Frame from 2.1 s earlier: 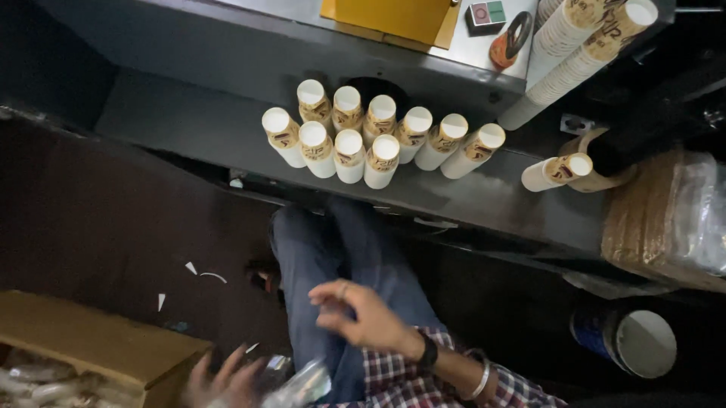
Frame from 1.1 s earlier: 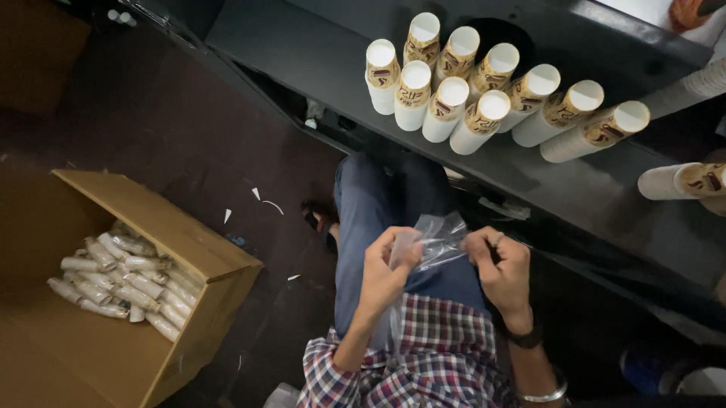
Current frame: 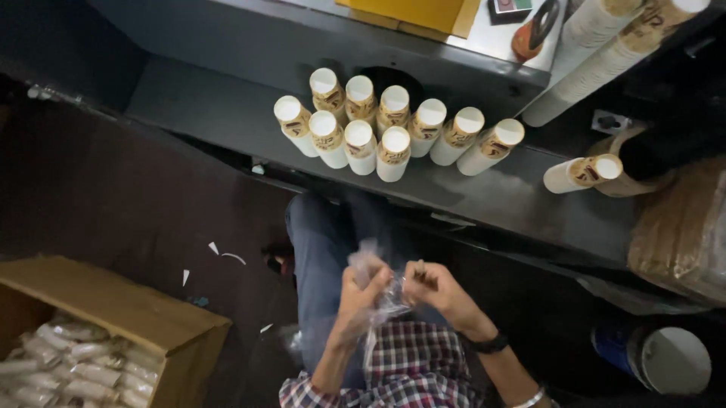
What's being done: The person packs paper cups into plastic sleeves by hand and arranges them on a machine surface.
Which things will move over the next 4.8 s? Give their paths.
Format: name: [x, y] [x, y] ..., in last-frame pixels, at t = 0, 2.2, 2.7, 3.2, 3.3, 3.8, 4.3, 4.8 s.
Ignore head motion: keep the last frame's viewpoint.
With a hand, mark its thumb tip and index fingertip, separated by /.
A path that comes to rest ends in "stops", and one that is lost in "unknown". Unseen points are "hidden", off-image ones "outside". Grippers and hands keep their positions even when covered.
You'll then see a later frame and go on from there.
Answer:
clear plastic sleeve: hidden hidden [286, 274] [308, 267] [296, 271] [327, 292] [372, 285] [371, 308]
tall stack of paper cups: hidden hidden outside outside [641, 111] [424, 238] [500, 206] [515, 183]
right hand: [410, 284]/[412, 296] [702, 194]/[723, 142] unknown

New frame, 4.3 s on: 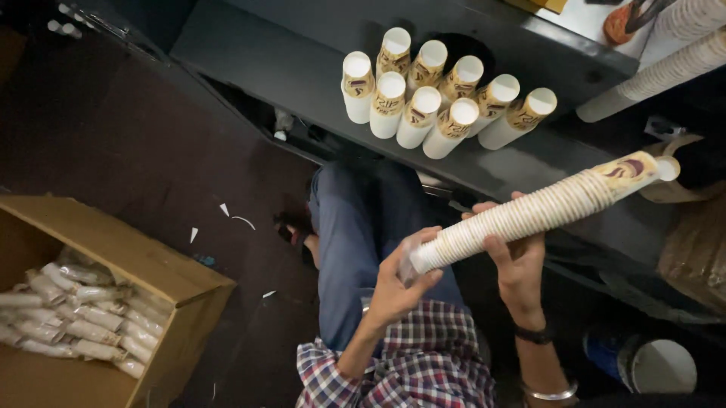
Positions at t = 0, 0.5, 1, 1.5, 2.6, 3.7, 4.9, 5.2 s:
clear plastic sleeve: [399, 272] [396, 295] [376, 277] [384, 273] [381, 275] [382, 273] [385, 278] [384, 279]
tall stack of paper cups: [533, 213] [552, 193] [562, 133] [555, 126] [470, 152] stops
stack of paper cups: hidden hidden hidden hidden [566, 166] [566, 166] [517, 166] [506, 167]
left hand: [439, 274]/[436, 236] [454, 262]/[438, 217] [388, 228]/[392, 216] [398, 228]/[403, 224] [394, 227]/[397, 223] [395, 232]/[398, 229] stops
right hand: [490, 235]/[514, 194] [444, 263]/[466, 213] [489, 171]/[535, 143] [489, 161]/[524, 137] [626, 194]/[658, 185] [477, 151]/[511, 116] [497, 177]/[534, 144] [511, 171]/[556, 135]

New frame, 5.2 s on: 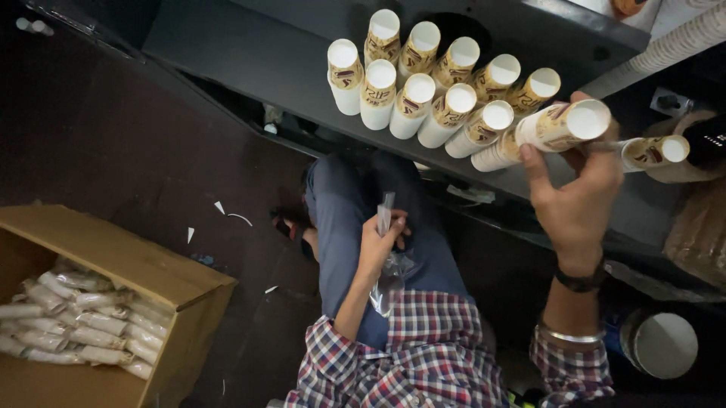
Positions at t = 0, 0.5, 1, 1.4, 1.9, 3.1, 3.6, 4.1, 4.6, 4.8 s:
clear plastic sleeve: [390, 266] [391, 266] [392, 265] [392, 269] [393, 265] [388, 267] [382, 261] [379, 258] [381, 278] [389, 260]
stack of paper cups: [516, 144] [511, 148] [511, 148] [511, 148] [512, 145] [506, 160] [517, 155] [504, 157] [520, 147] [541, 127]
short stack of paper cups: [564, 126] [577, 130] [562, 169] [675, 142] hidden hidden hidden hidden hidden hidden
left hand: [402, 219]/[405, 216] [403, 219]/[406, 216] [405, 222]/[408, 219] [403, 218]/[406, 216] [403, 220]/[406, 218] [402, 219]/[404, 216] [396, 216]/[401, 213] [376, 214]/[393, 206] [373, 220]/[387, 220] [396, 228]/[393, 231]
right hand: [523, 148]/[573, 106] [538, 148]/[593, 108] [540, 175]/[576, 160] [622, 148]/[670, 145] [500, 152]/[548, 118] [512, 184]/[552, 162] [536, 161]/[564, 140] [511, 180]/[541, 163] [478, 166]/[517, 153] [471, 202]/[508, 172]

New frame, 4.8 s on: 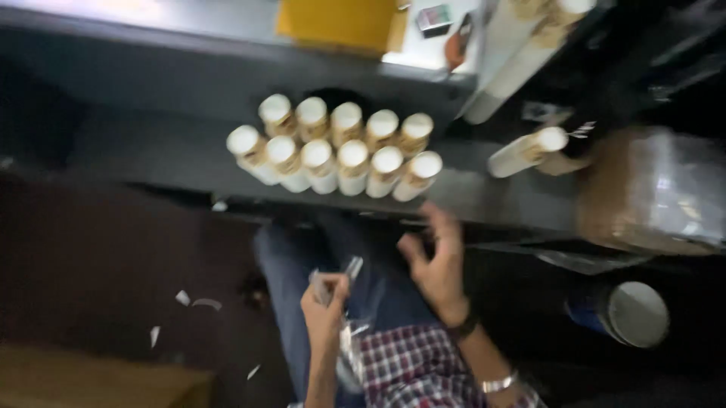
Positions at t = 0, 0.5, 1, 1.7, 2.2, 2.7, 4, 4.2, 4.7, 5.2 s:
clear plastic sleeve: [346, 312] [357, 290] [357, 295] [353, 316] [375, 333] [402, 211] [343, 303] [338, 334] [298, 353] hidden
stack of paper cups: [417, 176] [417, 176] [417, 176] [417, 176] [417, 176] [405, 189] [338, 318] [343, 349] hidden hidden
left hand: [345, 279]/[344, 281] [369, 295]/[356, 276] [354, 293]/[349, 279] [335, 293]/[340, 298] [371, 306]/[370, 304] [382, 196]/[389, 196] [362, 266]/[363, 268] [342, 329]/[342, 330] [312, 334]/[315, 327] [269, 351]/[256, 339]
right hand: [399, 240]/[422, 206] [366, 280]/[371, 247] [372, 268]/[368, 271] [368, 274]/[365, 291] [403, 312]/[399, 312] [414, 183]/[415, 167] [374, 279]/[363, 278] [354, 308]/[349, 319] [324, 359]/[306, 335] [299, 372]/[283, 349]

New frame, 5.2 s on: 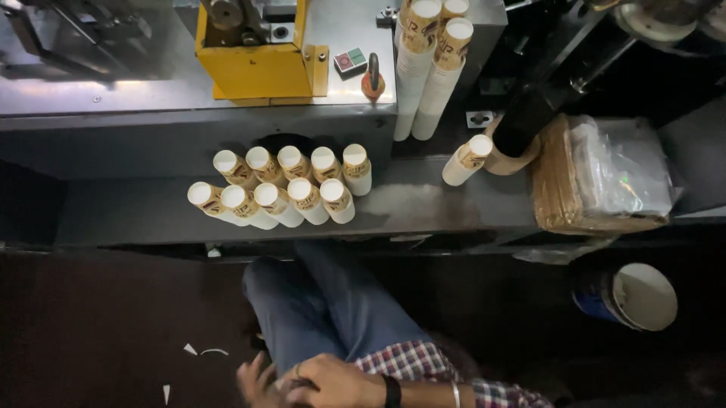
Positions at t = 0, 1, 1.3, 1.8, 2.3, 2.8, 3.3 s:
tall stack of paper cups: [337, 201] [337, 201] [337, 201] [345, 215] outside [334, 397] hidden
clear plastic sleeve: hidden [341, 333] [356, 355] [356, 216] [338, 386] [320, 386] hidden
left hand: [271, 387]/[259, 377] [327, 323]/[341, 323] [359, 328]/[365, 335] [340, 212]/[344, 209] [358, 310]/[360, 315] [318, 376]/[317, 357] unknown
right hand: [293, 405]/[277, 383] [359, 288]/[356, 296] [365, 340]/[369, 344] [366, 193]/[366, 180] [361, 332]/[358, 353] [296, 393]/[287, 374] [300, 350]/[292, 336]

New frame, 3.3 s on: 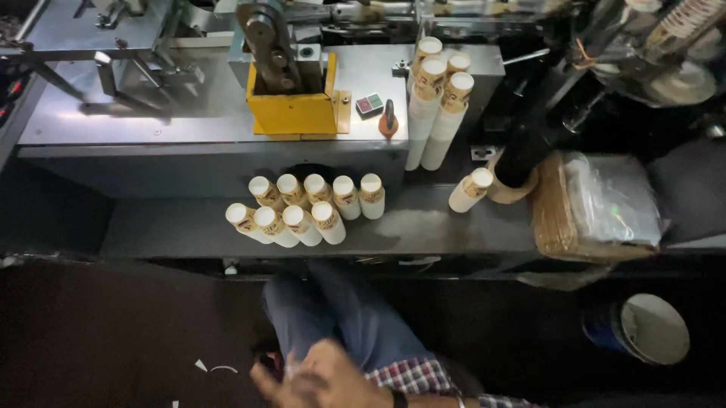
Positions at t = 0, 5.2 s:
right hand: [308, 383]/[301, 368] [459, 265]/[458, 261]

